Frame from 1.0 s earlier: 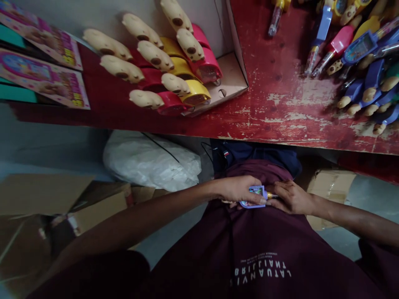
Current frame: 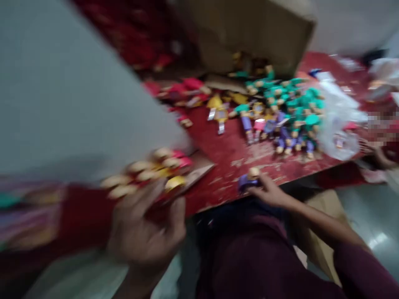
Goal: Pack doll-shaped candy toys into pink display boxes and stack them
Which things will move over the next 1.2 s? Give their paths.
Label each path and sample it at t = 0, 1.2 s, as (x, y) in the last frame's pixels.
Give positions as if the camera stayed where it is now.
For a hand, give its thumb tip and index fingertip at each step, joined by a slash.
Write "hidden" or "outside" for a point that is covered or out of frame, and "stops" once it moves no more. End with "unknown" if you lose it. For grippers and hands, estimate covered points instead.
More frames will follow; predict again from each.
purple doll candy toy: (247, 181) (181, 179)
right hand: (242, 190)/(243, 183) (187, 179)/(178, 175)

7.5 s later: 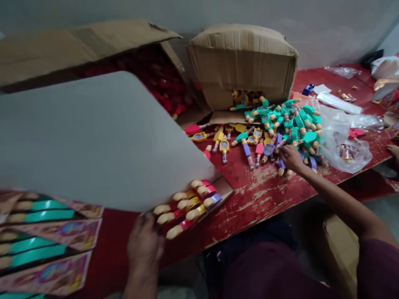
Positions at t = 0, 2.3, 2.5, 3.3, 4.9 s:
teal doll candy toy: hidden (264, 172) (253, 187) (217, 179) (216, 177)
right hand: (282, 152)/(278, 150) (258, 178)/(262, 168) (255, 196)/(254, 186) (223, 180)/(218, 174) (217, 178)/(214, 172)

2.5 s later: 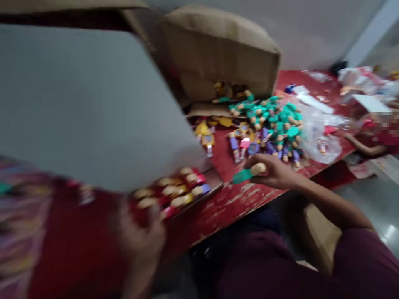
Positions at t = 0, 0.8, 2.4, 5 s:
teal doll candy toy: (245, 174) (204, 173) (201, 172) hidden
yellow doll candy toys: (205, 135) (205, 135) (205, 135) (335, 133)
left hand: (159, 206)/(128, 195) (193, 191)/(190, 173) unknown
right hand: (247, 183)/(245, 174) (209, 175)/(203, 169) (202, 172)/(199, 167) (327, 140)/(334, 140)

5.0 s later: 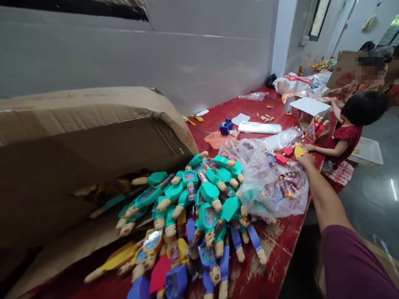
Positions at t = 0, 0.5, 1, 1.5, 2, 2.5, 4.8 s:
teal doll candy toy: hidden hidden hidden hidden hidden (207, 258) outside
right hand: (297, 160)/(304, 155) (324, 154)/(324, 157) (261, 222)/(260, 212) outside/(156, 294) (219, 231)/(224, 215) (190, 280)/(200, 238) unknown

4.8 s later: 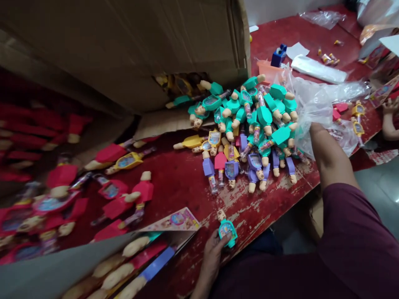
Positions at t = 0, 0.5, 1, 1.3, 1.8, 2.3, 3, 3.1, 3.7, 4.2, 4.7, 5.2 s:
teal doll candy toy: (227, 232) (228, 231) (228, 235) (225, 257) outside outside outside outside outside outside outside outside
clear candy tube with yellow cap: hidden hidden (326, 131) (304, 221) outside outside outside outside outside (213, 298) outside hidden
left hand: (231, 233)/(229, 230) (233, 234)/(229, 231) (231, 236)/(227, 228) (229, 270)/(205, 231) outside outside outside outside outside outside outside/(169, 295) outside

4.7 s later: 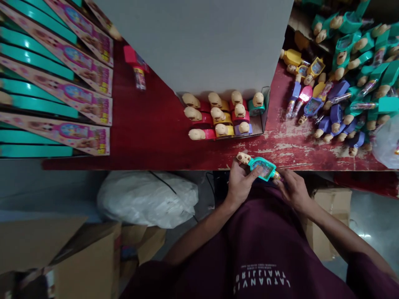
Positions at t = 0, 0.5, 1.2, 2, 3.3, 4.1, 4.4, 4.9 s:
teal doll candy toy: (262, 169) (278, 171) (265, 129) (257, 114) (261, 112) stops
teal doll candy toy: hidden hidden hidden hidden hidden (286, 131) (273, 137) (265, 128)
left hand: (262, 166)/(248, 153) (282, 178)/(287, 160) (247, 125)/(252, 102) (245, 124)/(250, 102) (288, 163)/(288, 146) (229, 157)/(231, 156) (197, 142)/(163, 115) (205, 115)/(186, 85)
right hand: (274, 182)/(273, 175) (278, 180)/(280, 159) (276, 135)/(266, 126) (256, 118)/(259, 111) unknown

